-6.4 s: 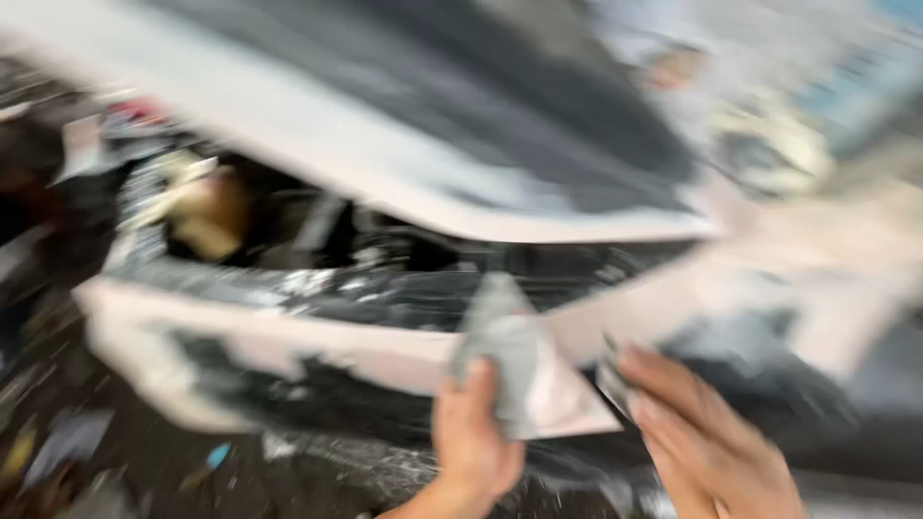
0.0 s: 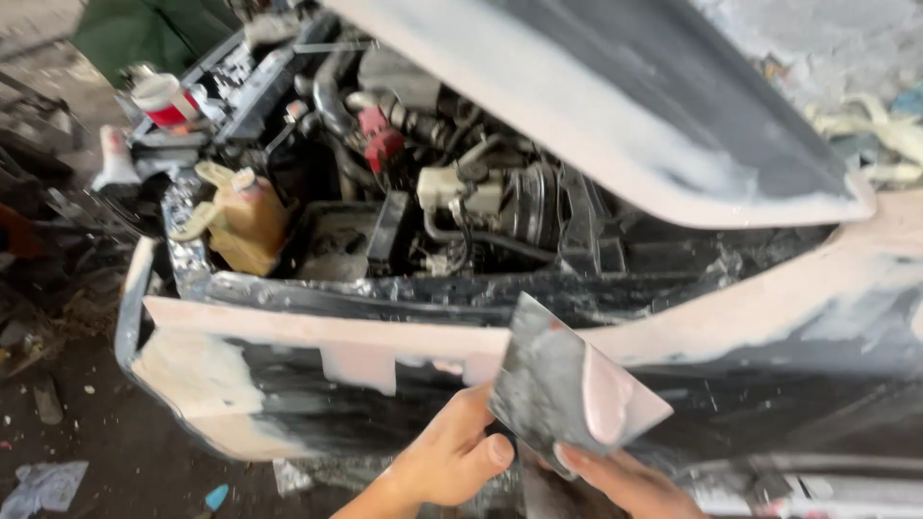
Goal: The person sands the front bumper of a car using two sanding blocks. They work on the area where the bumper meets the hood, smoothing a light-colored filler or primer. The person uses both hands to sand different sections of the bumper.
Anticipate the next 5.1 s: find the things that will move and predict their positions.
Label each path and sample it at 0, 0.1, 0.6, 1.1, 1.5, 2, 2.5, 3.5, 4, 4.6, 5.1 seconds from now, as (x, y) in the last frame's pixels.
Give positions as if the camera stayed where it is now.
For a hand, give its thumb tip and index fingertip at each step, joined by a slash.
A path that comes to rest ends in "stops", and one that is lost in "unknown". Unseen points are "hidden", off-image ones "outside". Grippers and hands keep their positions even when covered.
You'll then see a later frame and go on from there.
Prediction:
metal plate with pink filler blob: (565, 386) (542, 371) (478, 337) (396, 351) (426, 346) (437, 346) (427, 350) (419, 394) (423, 386) (438, 383) (498, 360)
metal filler spreader: (555, 490) (558, 498) (570, 403) (656, 326) (624, 252) (602, 273) (881, 257) (568, 120) (552, 119) (554, 115) (683, 297)
left hand: (504, 437)/(540, 403) (508, 400)/(536, 376) (449, 357)/(469, 336) (375, 372)/(366, 323) (399, 364)/(401, 326) (408, 364)/(415, 334) (395, 365)/(402, 331) (390, 420)/(397, 387) (394, 412)/(406, 388) (406, 407)/(418, 379) (472, 371)/(482, 337)
right hand: (589, 489)/(567, 444) (576, 516)/(546, 436) (548, 453)/(553, 406) (621, 366)/(637, 315) (630, 297)/(631, 219) (619, 317)/(613, 233) (872, 327)/(916, 240) (593, 152)/(560, 171) (600, 145)/(552, 180) (607, 142)/(561, 178) (729, 368)/(676, 314)

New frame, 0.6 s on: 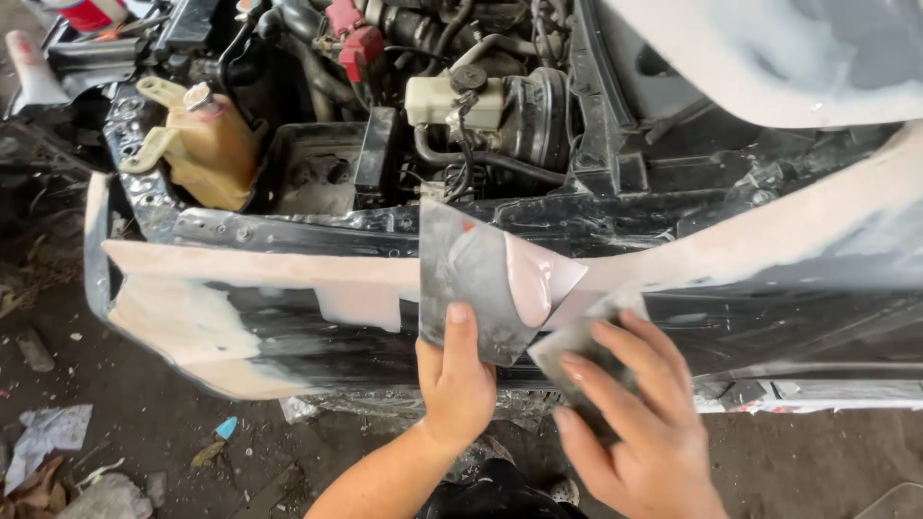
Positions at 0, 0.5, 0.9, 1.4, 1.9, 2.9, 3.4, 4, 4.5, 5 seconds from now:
metal plate with pink filler blob: (487, 285) (397, 302) (430, 296) (441, 294) (431, 300) (424, 346) (428, 337) (444, 334) (511, 311) (509, 299)
metal filler spreader: (591, 358) (713, 277) (684, 184) (650, 211) outside outside outside outside (749, 241) (658, 264)
left hand: (456, 308)/(477, 284) (375, 326)/(362, 272) (402, 316)/(402, 274) (411, 315)/(417, 283) (397, 316)/(403, 279) (394, 373)/(400, 338) (398, 365)/(410, 339) (410, 359)/(422, 329) (483, 323)/(492, 286) (466, 296)/(489, 257)
right hand: (566, 410)/(573, 361) (663, 322)/(690, 263) (684, 241)/(702, 138) (666, 266)/(672, 159) outside (649, 47)/(605, 74) (658, 38)/(592, 88) (667, 33)/(603, 86) (798, 326)/(741, 261) (726, 290)/(695, 257)

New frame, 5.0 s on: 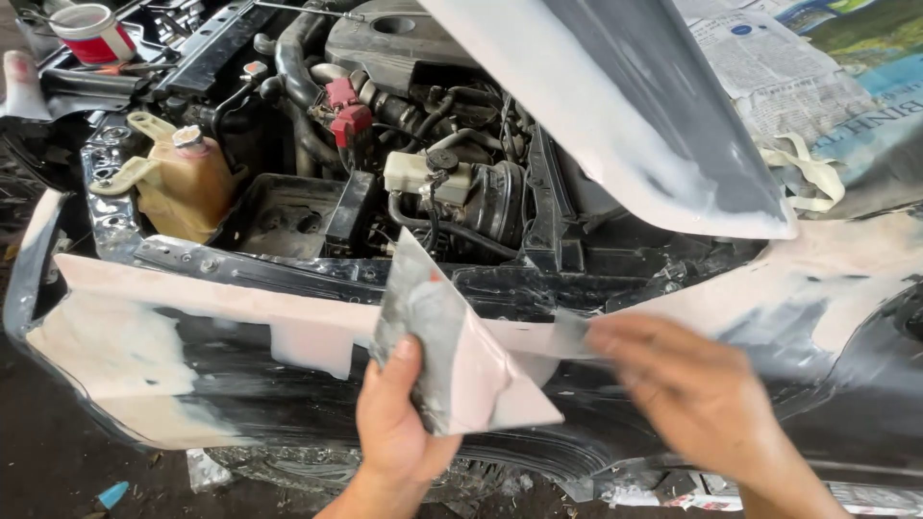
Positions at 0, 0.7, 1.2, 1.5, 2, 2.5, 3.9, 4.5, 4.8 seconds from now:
metal plate with pink filler blob: (450, 349) (422, 334) (432, 317) (447, 313) (580, 331) (603, 338) (612, 352) (602, 307) (583, 327)
metal filler spreader: (580, 334) (642, 253) (543, 230) (560, 340) (680, 392) (842, 420) (756, 364) (736, 374) (757, 327)
left hand: (411, 341)/(437, 309) (367, 332)/(403, 309) (387, 317)/(413, 295) (433, 316)/(442, 286) (560, 334)/(570, 320) (588, 342)/(581, 306) (595, 352)/(600, 347) (592, 318)/(585, 279) (567, 329)/(560, 288)
right hand: (631, 363)/(609, 331) (670, 265)/(665, 234) (562, 257)/(558, 218) (559, 404)/(548, 339) (647, 430)/(665, 394) (856, 455)/(864, 415) (731, 385)/(751, 353) (706, 402)/(722, 371) (724, 359)/(740, 326)

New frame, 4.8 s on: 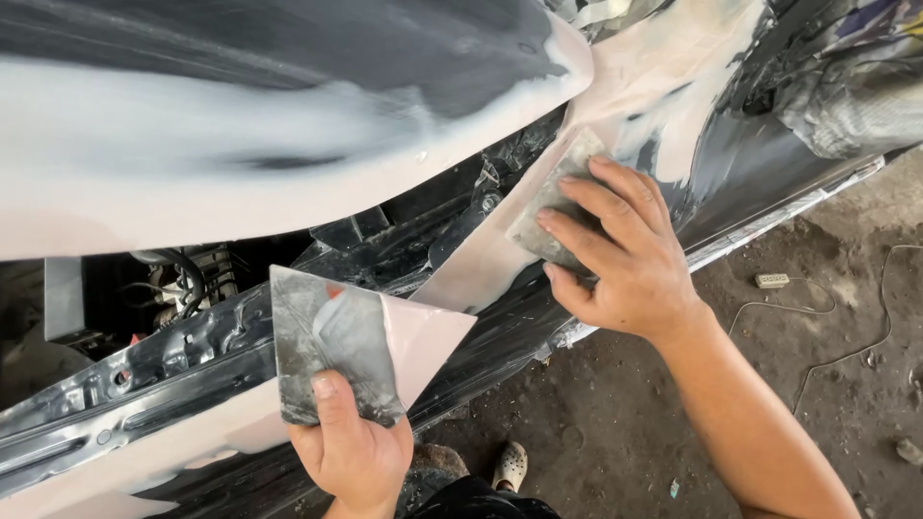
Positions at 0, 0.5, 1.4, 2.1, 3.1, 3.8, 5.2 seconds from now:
metal plate with pink filler blob: (361, 346) (368, 341) (391, 332) (316, 358) (261, 373) (260, 376) (556, 330)
metal filler spreader: (570, 209) (564, 215) (590, 244) (503, 243) (469, 279) (528, 335) (671, 349)
left hand: (328, 375)/(310, 312) (339, 378)/(341, 343) (357, 364)/(362, 329) (275, 396)/(271, 347) (220, 412)/(214, 344) (226, 414)/(223, 351) (518, 318)/(530, 301)
right hand: (555, 264)/(548, 222) (552, 272)/(542, 225) (585, 297)/(573, 250) (484, 305)/(476, 257) (456, 338)/(444, 292) (515, 388)/(509, 332) (679, 400)/(664, 358)

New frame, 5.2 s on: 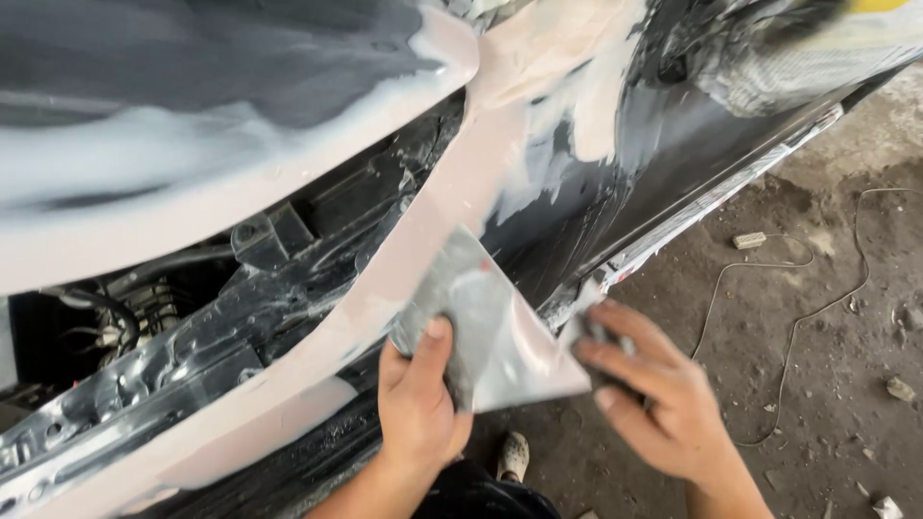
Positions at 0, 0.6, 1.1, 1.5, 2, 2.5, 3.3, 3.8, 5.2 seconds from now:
metal plate with pink filler blob: (483, 332) (413, 335) (437, 343) (447, 336) (446, 268) (394, 304) (416, 299) (505, 321) (471, 302)
metal filler spreader: (598, 339) (600, 239) (571, 131) (576, 137) (582, 241) (558, 156) (549, 223) (602, 312) (677, 192)
left hand: (441, 323)/(456, 304) (387, 361)/(384, 317) (410, 357)/(400, 322) (424, 350)/(423, 320) (421, 292)/(425, 265) (369, 337)/(349, 272) (390, 327)/(400, 301) (465, 312)/(482, 286) (455, 328)/(444, 288)
right hand: (609, 389)/(592, 348) (582, 281)/(588, 234) (556, 170)/(564, 116) (568, 168)/(572, 116) (570, 286)/(566, 235) (542, 208)/(547, 156) (546, 265)/(538, 217) (614, 374)/(586, 329) (709, 223)/(700, 178)

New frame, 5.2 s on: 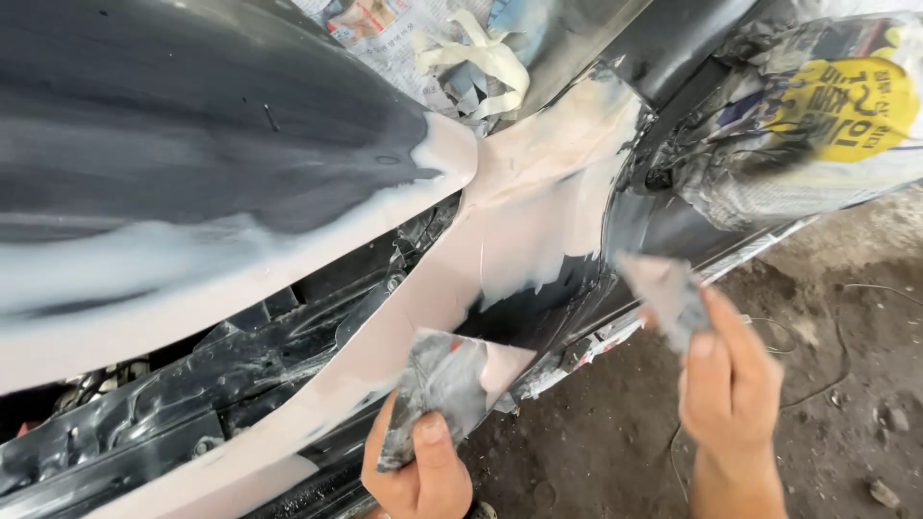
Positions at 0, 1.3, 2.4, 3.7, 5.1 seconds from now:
metal plate with pink filler blob: (450, 389) (487, 427) (468, 431) (411, 355) (393, 414)
metal filler spreader: (666, 297) (616, 104) (560, 118) (568, 344) (562, 178)
left hand: (430, 419)/(426, 370) (465, 440)/(467, 414) (445, 447)/(451, 414) (375, 373)/(393, 335) (363, 445)/(371, 401)
right hand: (696, 334)/(689, 287) (638, 170)/(590, 100) (578, 182)/(538, 115) (586, 418)/(546, 370) (576, 223)/(540, 166)

